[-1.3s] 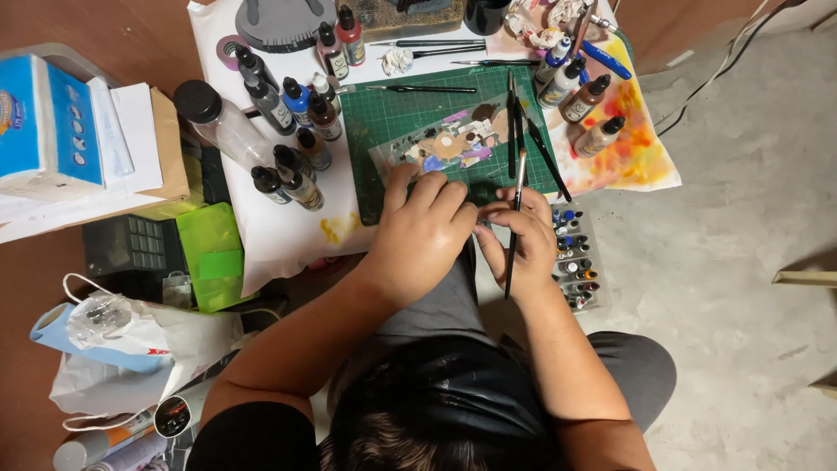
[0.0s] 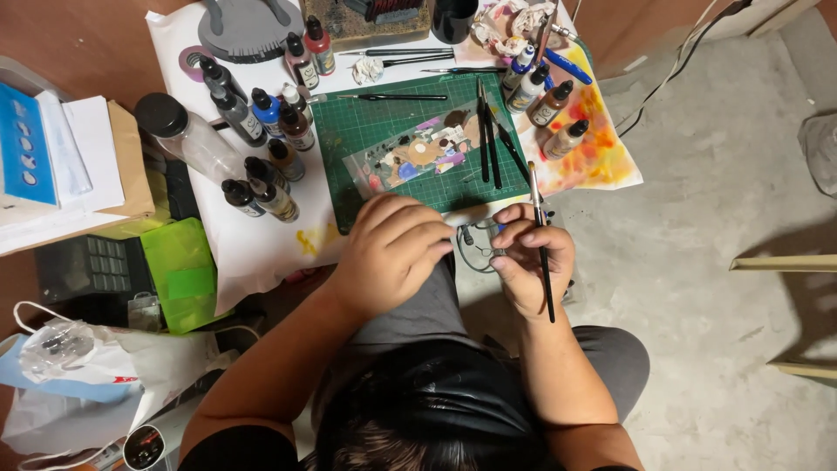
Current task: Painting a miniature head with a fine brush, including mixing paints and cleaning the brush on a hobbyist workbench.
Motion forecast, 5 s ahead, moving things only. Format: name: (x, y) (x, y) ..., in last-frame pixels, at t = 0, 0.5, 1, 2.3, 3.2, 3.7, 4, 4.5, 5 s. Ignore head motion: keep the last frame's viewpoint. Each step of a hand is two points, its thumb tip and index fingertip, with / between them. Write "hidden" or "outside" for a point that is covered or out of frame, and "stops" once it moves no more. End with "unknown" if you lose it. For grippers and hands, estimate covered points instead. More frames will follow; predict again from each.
black-handled paintbrush with metal ferrule: (541, 243) (535, 247) (530, 247) (507, 284) (519, 277) (514, 279) (507, 282) (520, 268) (543, 260)
small miniature figure piece: (471, 235) (475, 246) (474, 244) (444, 221) (446, 219) (446, 218) (445, 217) (445, 218) hidden
left hand: (450, 240)/(452, 232) (471, 253)/(467, 250) (470, 249)/(465, 249) (437, 212)/(437, 214) (437, 210)/(438, 212) (437, 209)/(436, 213) (437, 208)/(436, 212) (436, 208)/(437, 213) (409, 168)/(402, 175)
right hand: (493, 255)/(526, 241) (488, 263)/(520, 246) (482, 263)/(513, 247) (487, 275)/(488, 269) (499, 269)/(497, 263) (494, 270)/(492, 266) (487, 271)/(485, 267) (502, 260)/(500, 253) (530, 252)/(530, 245)

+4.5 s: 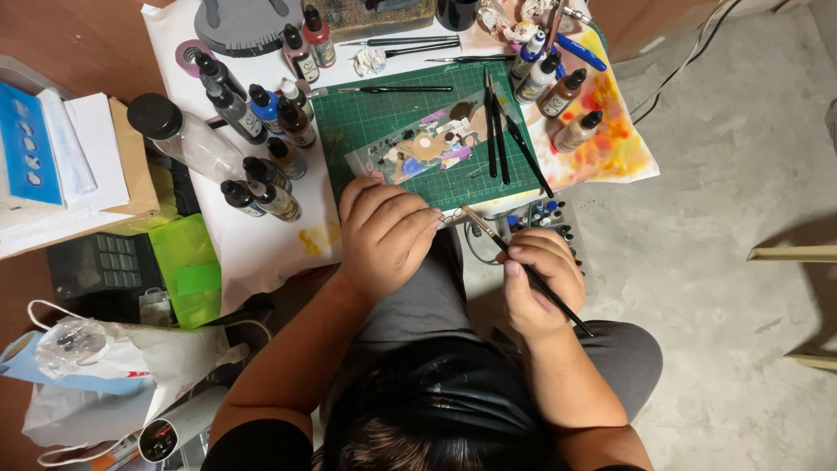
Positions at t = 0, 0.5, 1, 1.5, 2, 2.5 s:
black-handled paintbrush with metal ferrule: (527, 270) (552, 261) (593, 283) (617, 287) stops
left hand: (439, 207)/(439, 212) (411, 164)/(404, 172) (371, 108)/(368, 122) (352, 119)/(354, 124) (345, 122)/(346, 121) (371, 128)/(363, 143)
right hand: (508, 261)/(505, 254) (538, 253)/(538, 244) (576, 271)/(575, 265) (603, 274)/(601, 267) (609, 273)/(606, 266) (609, 269)/(607, 265)

